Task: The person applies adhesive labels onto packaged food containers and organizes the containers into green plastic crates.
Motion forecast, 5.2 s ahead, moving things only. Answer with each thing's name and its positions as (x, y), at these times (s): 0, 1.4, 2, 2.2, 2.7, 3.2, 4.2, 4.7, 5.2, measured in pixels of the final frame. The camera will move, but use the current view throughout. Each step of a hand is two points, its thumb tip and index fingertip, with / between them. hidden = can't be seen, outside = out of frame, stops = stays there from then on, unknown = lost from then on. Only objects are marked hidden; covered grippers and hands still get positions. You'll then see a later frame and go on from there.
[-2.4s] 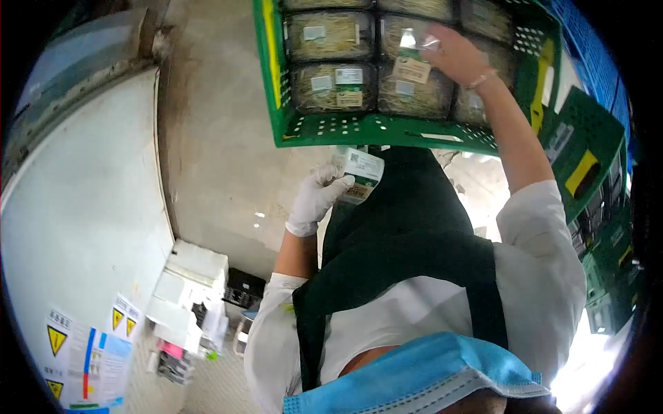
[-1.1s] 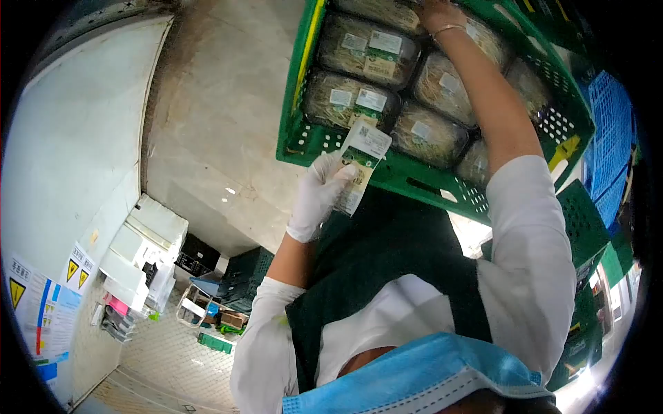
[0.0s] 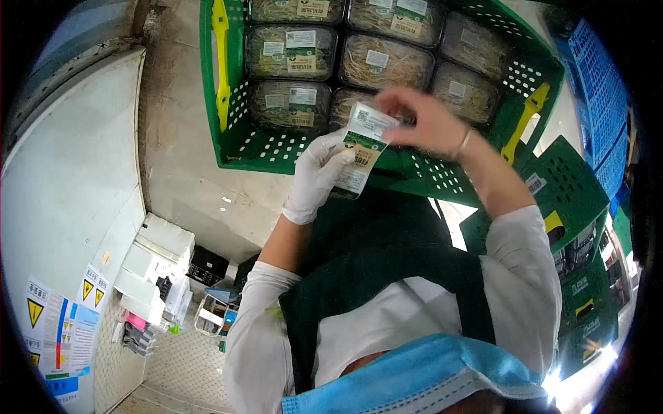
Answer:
strip of adhesive labels: (362, 148) (323, 194) (365, 199) (388, 197) (385, 195) (412, 187) (389, 168) (238, 101) (160, 205)
green crate with yellow handles: (381, 78) (381, 78) (381, 78) (381, 78) (381, 78) (381, 78) (381, 78) (378, 77) (414, 131)
green and tan label: hidden hidden hidden (425, 121) (442, 131) (455, 139) stops
green and tan label: hidden hidden hidden hidden hidden (455, 119) (480, 96) stops
green and tan label: hidden hidden hidden hidden hidden hidden (492, 76) (516, 59) (516, 59)
left hand: (351, 156)/(351, 140) (316, 192)/(319, 189) (360, 201)/(359, 190) (376, 204)/(371, 206) (375, 196)/(377, 186) (404, 191)/(396, 192) (380, 167)/(371, 170) (226, 87)/(227, 83) (159, 195)/(164, 164)
right hand: (389, 117)/(386, 92) (395, 122)/(395, 103) (373, 205)/(368, 189) (454, 151)/(453, 133) (447, 152)/(450, 136) (473, 123)/(476, 113) (495, 71)/(499, 59) (531, 110)/(559, 116) (592, 235)/(591, 227)

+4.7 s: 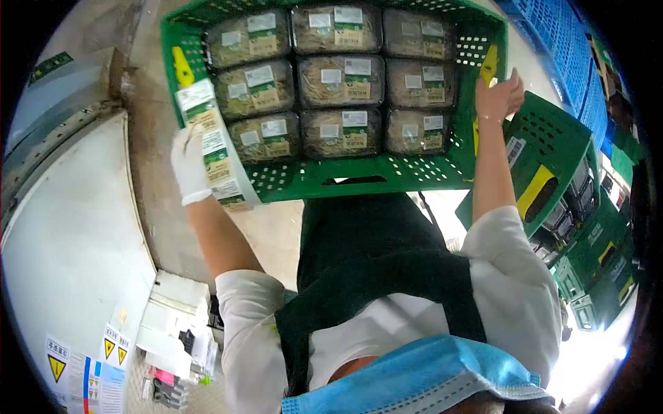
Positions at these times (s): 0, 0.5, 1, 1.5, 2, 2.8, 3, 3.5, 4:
strip of adhesive labels: (212, 143) (159, 242) (195, 196) (243, 255) (217, 282) (160, 221) (164, 201) (181, 192) (178, 176)
green crate with yellow handles: (337, 93) (379, 134) (408, 174) (438, 142) (415, 197) (464, 110) stops
green and tan label: hidden hidden hidden hidden hidden hidden (174, 210) (192, 134) (202, 124)
left hand: (200, 132)/(200, 129) (155, 231)/(156, 205) (175, 204)/(173, 175) (236, 240)/(244, 208) (155, 281)/(167, 245) (162, 226)/(162, 216) (166, 207)/(169, 206) (177, 186)/(181, 182) (175, 173)/(180, 168)
right hand: (483, 74)/(511, 69) (576, 165)/(573, 157) (589, 253)/(583, 258) (580, 214)/(582, 213) (547, 296)/(567, 276) (162, 224)/(157, 213) (166, 207)/(167, 201) (189, 128)/(188, 123) (176, 171)/(177, 165)

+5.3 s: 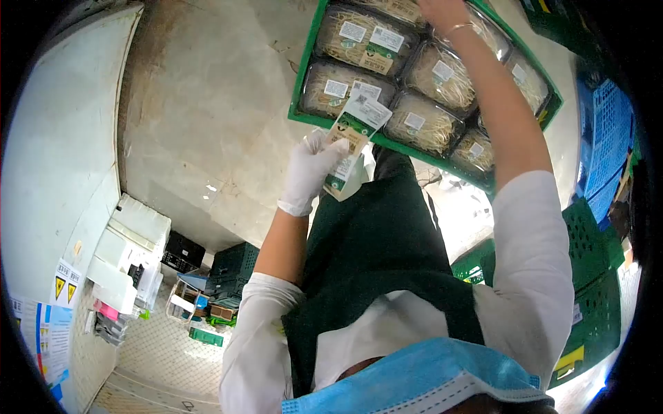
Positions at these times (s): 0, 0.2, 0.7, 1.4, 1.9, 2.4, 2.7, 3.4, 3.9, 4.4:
strip of adhesive labels: (352, 135) (355, 133) (429, 147) (437, 162) (406, 179) (414, 199) (392, 201) (408, 189) (436, 202) (430, 156)
left hand: (346, 144)/(347, 140) (347, 147)/(348, 135) (434, 139)/(430, 135) (420, 170)/(420, 155) (401, 175)/(397, 174) (417, 191)/(416, 181) (394, 195)/(391, 191) (408, 185)/(411, 178) (433, 197)/(429, 193) (419, 152)/(420, 138)
right hand: (430, 10)/outside (432, 5)/outside (461, 136)/(458, 120) (457, 158)/(454, 140) (463, 92)/(475, 78) (421, 201)/(419, 189) (453, 141)/(455, 129) (467, 122)/(480, 108) (507, 176)/(507, 169) (484, 120)/(487, 110)

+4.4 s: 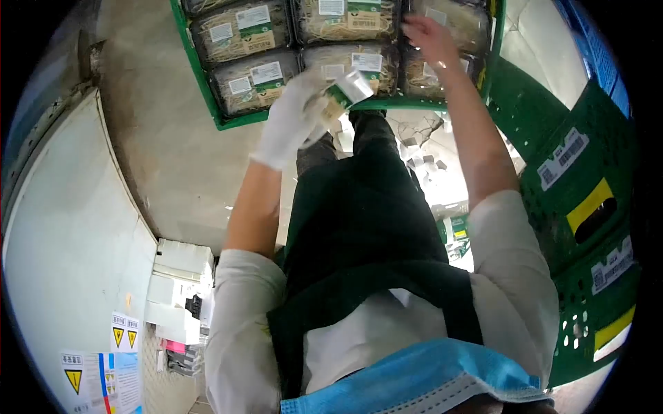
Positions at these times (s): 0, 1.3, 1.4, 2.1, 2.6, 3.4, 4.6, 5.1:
strip of adhesive labels: (340, 100) (343, 119) (355, 103) (379, 103) (390, 67) (329, 59) outside (608, 334)
bunch of sprout containers: (295, 78) (295, 78) (295, 78) (295, 78) (295, 78) (301, 81) outside (587, 345)
bunch of sprout containers: (451, 50) (451, 50) (451, 50) (451, 50) (451, 50) (441, 51) (549, 411) (597, 294)
green and tan label: hidden hidden (367, 118) (462, 29) (462, 29) (462, 29) hidden hidden
left hand: (322, 102)/(319, 88) (331, 111)/(335, 101) (361, 101)/(361, 101) (364, 100)/(364, 91) (379, 75)/(375, 73) (316, 44)/(298, 39) unknown
right hand: (402, 28)/(404, 17) (348, 116)/(347, 103) (383, 86)/(386, 77) (417, 76)/(418, 52) outside (477, 50)/(488, 55) unknown

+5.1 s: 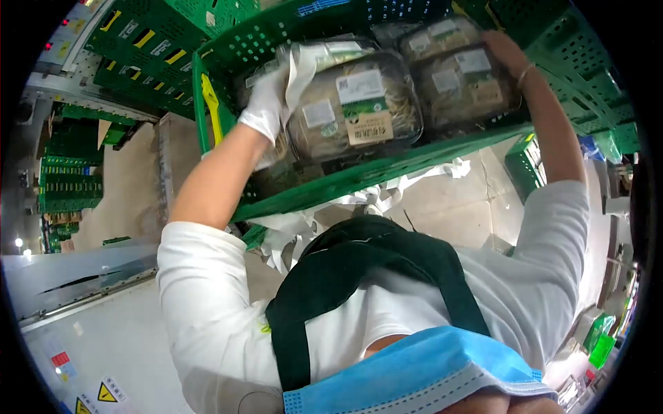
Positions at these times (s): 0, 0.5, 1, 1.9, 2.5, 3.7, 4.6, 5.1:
strip of adhesive labels: (300, 72) (220, 159) (174, 344) (204, 301) (191, 277) (209, 217) (235, 139) (290, 36)
bunch of sprout containers: (326, 109) (334, 147) stops
bunch of sprout containers: (456, 75) (442, 99) stops
clear-lidded sprout container: hidden hidden (191, 209) (191, 209) (191, 209) (191, 203) (213, 136) (269, 35)
bunch of sprout containers: hidden hidden (227, 170) (227, 170) (227, 170) (230, 175) (297, 103) (387, 33)
left hand: (284, 63)/(300, 63) (209, 144)/(222, 154) (168, 341)/(174, 341) (201, 300)/(203, 298) (182, 274)/(189, 274) (199, 209)/(202, 209) unknown
right hand: (482, 38)/(482, 41) (463, 60)/(461, 55) (197, 234)/(204, 237) (123, 205)/(123, 199) (307, 68)/(322, 71) (226, 168)/(225, 163) unknown

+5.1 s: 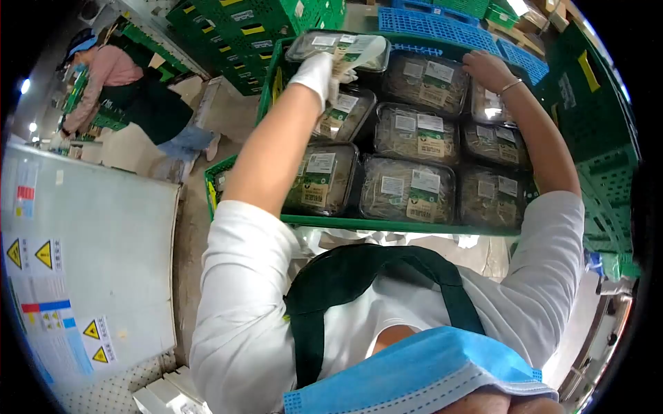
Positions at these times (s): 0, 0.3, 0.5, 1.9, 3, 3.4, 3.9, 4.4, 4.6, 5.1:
strip of adhesive labels: (354, 57) (319, 115) (275, 213) (199, 268) (216, 243) (211, 231) (214, 224) (215, 216) (223, 208) (229, 211)
clear-lidded sprout container: (334, 50) (311, 79) (311, 79) hidden hidden hidden hidden hidden hidden hidden
bunch of sprout containers: (451, 88) (434, 88) (434, 88) hidden hidden hidden hidden hidden hidden hidden
green and tan label: hidden hidden hidden (214, 219) (233, 222) stops
left hand: (332, 56)/(340, 64) (321, 83)/(320, 101) (279, 170)/(273, 179) (197, 268)/(199, 270) (213, 245)/(215, 247) (212, 237)/(214, 235) (212, 225)/(215, 226) (216, 219)/(218, 217) (223, 207)/(224, 209) (228, 212)/(229, 211)
right hand: (463, 72)/(465, 67) (362, 108)/(378, 105) (350, 104)/(351, 82) (210, 219)/(212, 214) (225, 203)/(224, 198) (210, 222)/(211, 219) (223, 184)/(219, 178) (215, 209)/(217, 207) (225, 199)/(227, 198) (240, 179)/(245, 172)

